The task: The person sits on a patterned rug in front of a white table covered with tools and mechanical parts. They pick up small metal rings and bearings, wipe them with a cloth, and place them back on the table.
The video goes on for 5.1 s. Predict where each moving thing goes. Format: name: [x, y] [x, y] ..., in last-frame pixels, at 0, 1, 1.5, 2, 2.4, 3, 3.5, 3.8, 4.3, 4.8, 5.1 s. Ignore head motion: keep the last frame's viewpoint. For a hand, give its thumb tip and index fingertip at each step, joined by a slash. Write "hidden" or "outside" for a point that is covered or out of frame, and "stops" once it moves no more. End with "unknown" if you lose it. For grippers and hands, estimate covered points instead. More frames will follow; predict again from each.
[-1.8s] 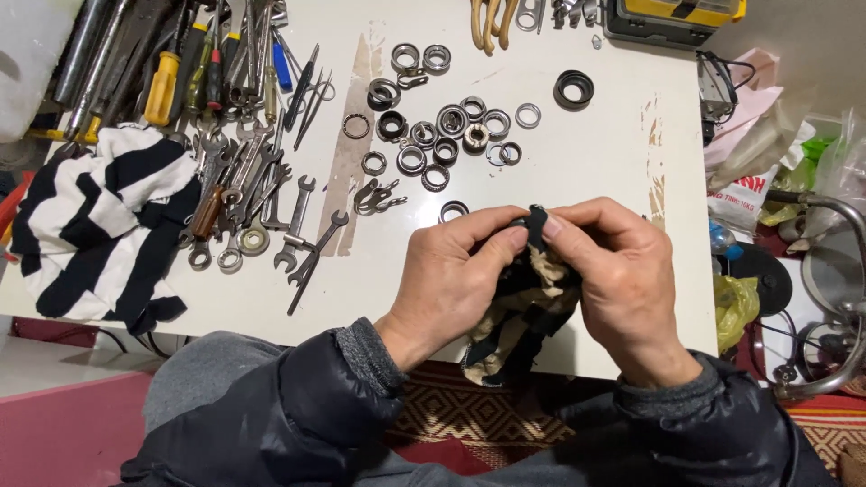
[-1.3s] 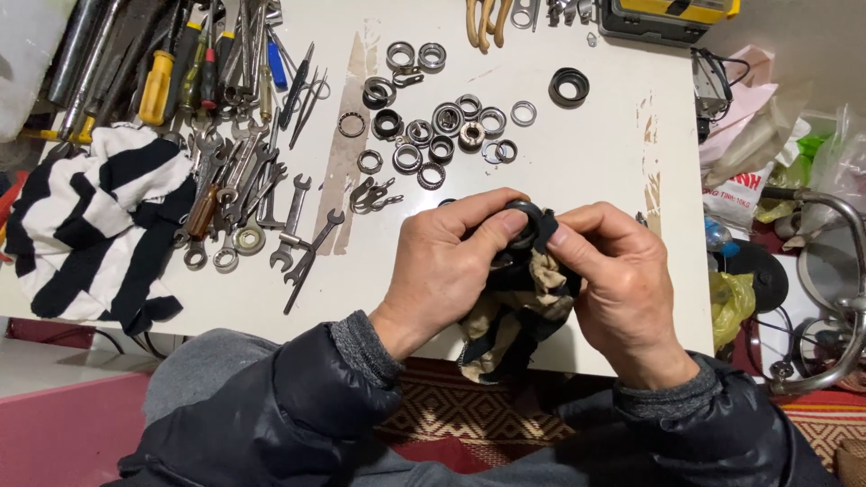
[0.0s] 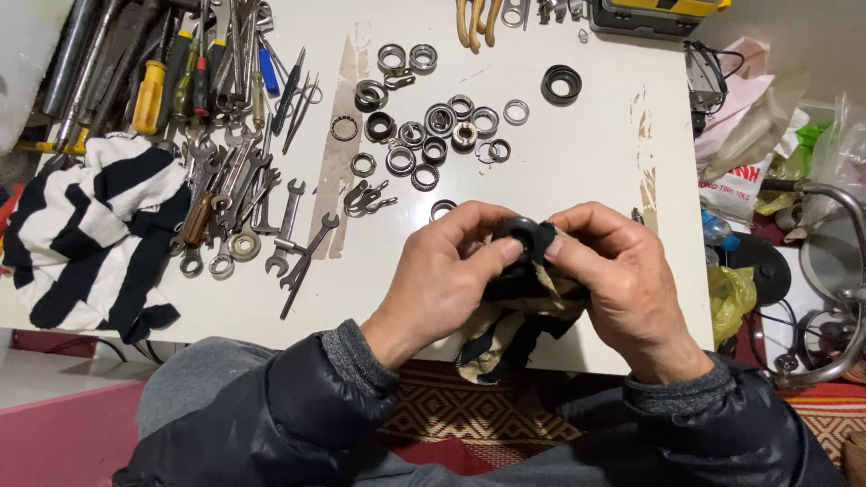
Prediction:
black metal bearing ring: [516, 239] [511, 239] [504, 245] [495, 248] [505, 236] [510, 232] [501, 236] [493, 220] [510, 226] [500, 243] [500, 245]
black and beige striped rag: [520, 306] [513, 305] [509, 308] [512, 310] [509, 306] [517, 303] [519, 300] [509, 283] [508, 290] [508, 292] [509, 297]
left hand: [516, 243]/[518, 218] [513, 237]/[512, 208] [510, 247]/[515, 219] [504, 262]/[520, 229] [499, 224]/[507, 197] [511, 227]/[516, 202] [495, 226]/[503, 200] [489, 224]/[492, 208] [512, 241]/[506, 213] [508, 249]/[512, 231] [504, 247]/[514, 237]
right hand: [548, 243]/[544, 236] [545, 241]/[547, 229] [526, 237]/[526, 223] [512, 243]/[514, 233] [533, 252]/[539, 240] [544, 227]/[549, 214] [552, 205]/[548, 209] [555, 203]/[544, 217] [537, 228]/[543, 212] [534, 231]/[538, 225] [525, 243]/[530, 235]

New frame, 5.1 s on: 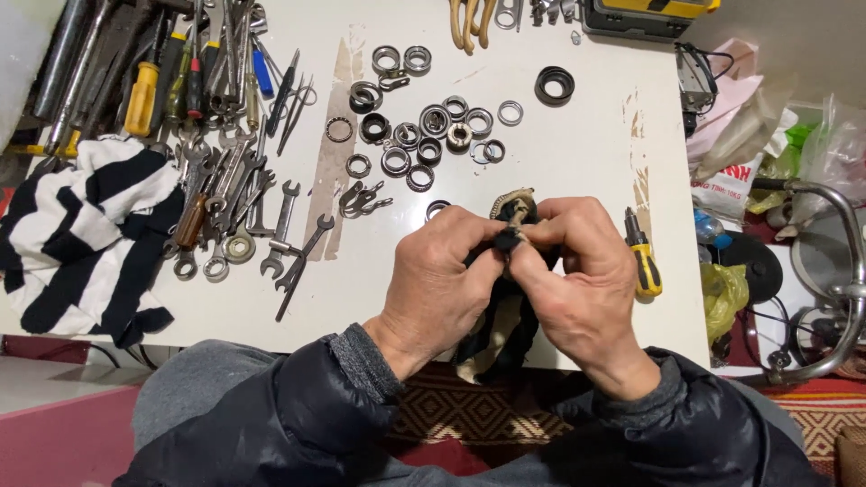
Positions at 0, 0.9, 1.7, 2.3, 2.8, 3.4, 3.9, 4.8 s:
black metal bearing ring: [495, 243] [491, 238] [518, 225] [504, 219] [511, 228] [512, 227] [514, 230] [507, 231]
left hand: [500, 245]/[510, 235] [490, 245]/[504, 230] [520, 237]/[512, 219] [496, 211]/[506, 203] [502, 218]/[519, 197] [505, 226]/[520, 209] [512, 234]/[530, 212] [504, 232]/[519, 212]
right hand: [520, 241]/[525, 233] [506, 239]/[516, 231] [556, 204]/[553, 204] [567, 207]/[564, 194] [536, 239]/[543, 223] [537, 242]/[543, 237] [550, 209]/[558, 196] [528, 233]/[530, 224]

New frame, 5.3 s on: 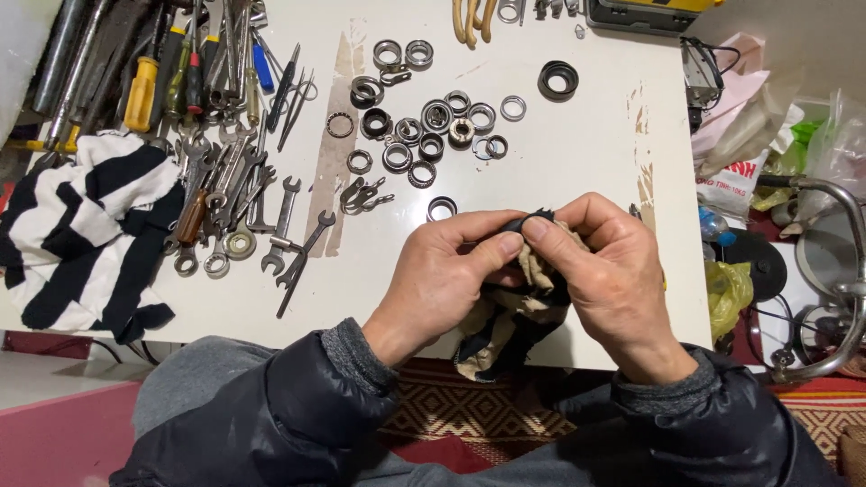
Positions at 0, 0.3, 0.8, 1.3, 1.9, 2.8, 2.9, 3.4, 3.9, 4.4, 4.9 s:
black metal bearing ring: [520, 234] [511, 225] [512, 217] [513, 227] [519, 234] [517, 238] [516, 238] [493, 211] [499, 221] [508, 223] [512, 230]
left hand: [518, 240]/[531, 219] [502, 224]/[516, 209] [505, 219]/[504, 214] [516, 237]/[515, 229] [522, 243]/[521, 237] [525, 246]/[522, 247] [523, 248]/[522, 246] [489, 205]/[489, 202] [499, 223]/[498, 214] [505, 225]/[506, 223] [507, 228]/[512, 225]
right hand: [534, 223]/[548, 239] [524, 254]/[529, 216] [540, 234]/[533, 207] [535, 220]/[540, 237] [536, 224]/[552, 245] [534, 227]/[558, 254] [533, 225]/[558, 252] [563, 208]/[558, 224] [540, 237]/[528, 222] [530, 245]/[534, 211] [523, 237]/[525, 234]

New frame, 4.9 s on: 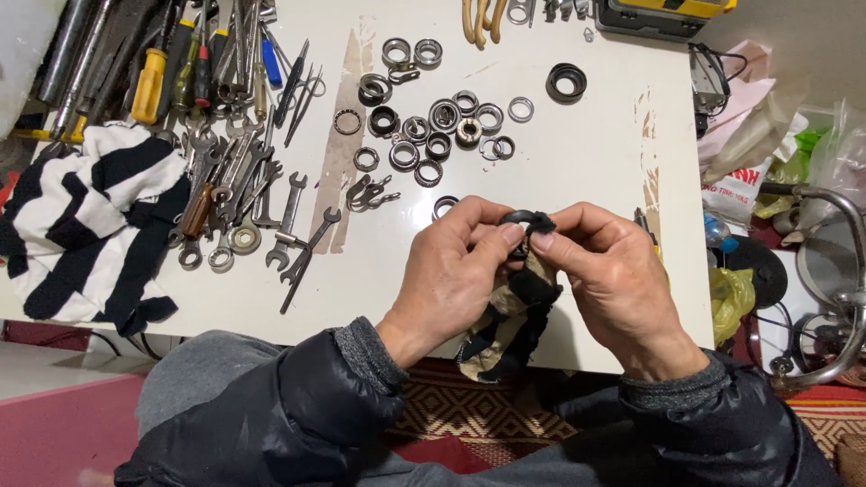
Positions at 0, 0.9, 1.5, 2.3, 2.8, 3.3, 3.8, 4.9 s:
right hand: [530, 236]/[533, 234] [537, 224]/[540, 250] [540, 220]/[541, 249] [553, 215]/[537, 213] [544, 229]/[538, 226] [538, 228]/[536, 219] [547, 230]/[543, 226] [551, 220]/[557, 210]

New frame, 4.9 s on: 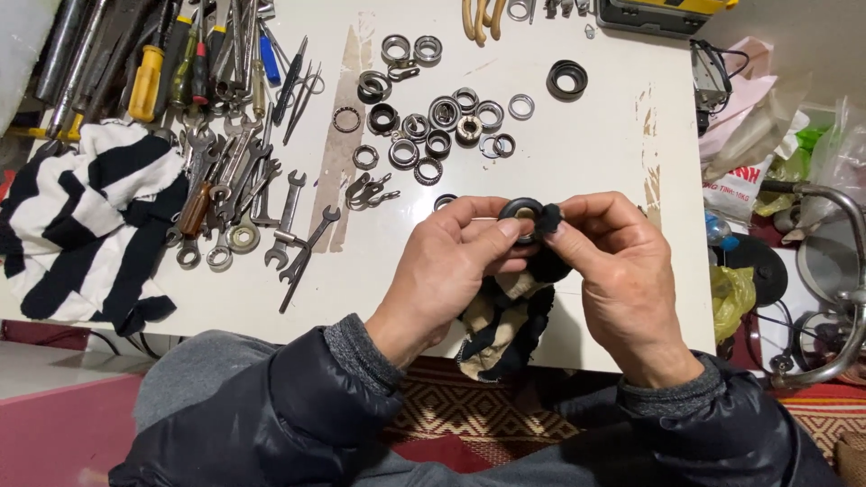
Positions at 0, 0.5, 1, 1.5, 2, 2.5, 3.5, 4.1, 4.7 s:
black metal bearing ring: [522, 221] [527, 229] [531, 224] [530, 224] [543, 245] [538, 230] [521, 241] [528, 224] [543, 242]
black and beige striped rag: [513, 298] [511, 303] [510, 302] [511, 297] [510, 316] [513, 308] [520, 292] [515, 296] [519, 305]
left hand: [515, 223]/[514, 211] [521, 230]/[524, 218] [529, 237]/[525, 217] [541, 223]/[532, 200] [561, 275]/[561, 216] [548, 239]/[545, 212] [535, 270]/[530, 196] [547, 259]/[533, 187] [553, 278]/[557, 210]
right hand: [553, 220]/[558, 209] [542, 223]/[553, 218] [553, 223]/[559, 217] [570, 234]/[555, 219] [560, 260]/[543, 247] [539, 266]/[535, 254] [575, 234]/[564, 211] [556, 244]/[561, 224] [563, 257]/[547, 247]

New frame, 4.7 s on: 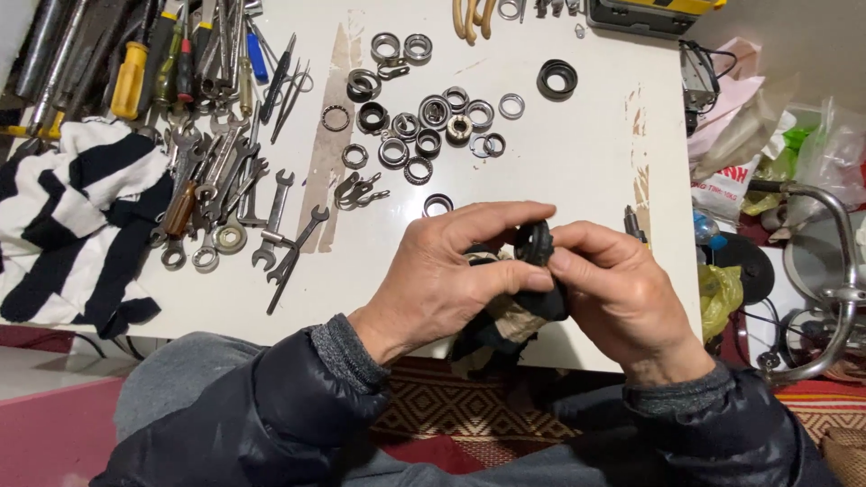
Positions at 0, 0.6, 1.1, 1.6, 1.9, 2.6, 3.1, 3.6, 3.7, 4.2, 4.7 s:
black metal bearing ring: [536, 243] hidden hidden [523, 249] [532, 247] [536, 249] [538, 250] [528, 242] [526, 242] [519, 237] [508, 229]
black and beige striped rag: [511, 306] [510, 291] [505, 293] [502, 305] [521, 311] [501, 312] [534, 321] [520, 311] [516, 312] [512, 310] [509, 304]
left hand: [546, 279]/[550, 211] [512, 209]/[507, 201] [515, 214]/[518, 243] [526, 231]/[528, 248] [539, 270]/[538, 224] [536, 242]/[531, 248] [552, 278]/[550, 222] [535, 265]/[533, 218] [536, 260]/[540, 216] [510, 239]/[529, 203] [501, 227]/[518, 205]
right hand: [555, 258]/[539, 248] [558, 244]/[558, 232] [535, 267]/[531, 252] [530, 273]/[517, 260] [533, 276]/[528, 270] [518, 287]/[512, 270] [558, 274]/[522, 248] [544, 279]/[523, 263] [540, 281]/[519, 260] [530, 273]/[518, 256] [554, 242]/[548, 233]

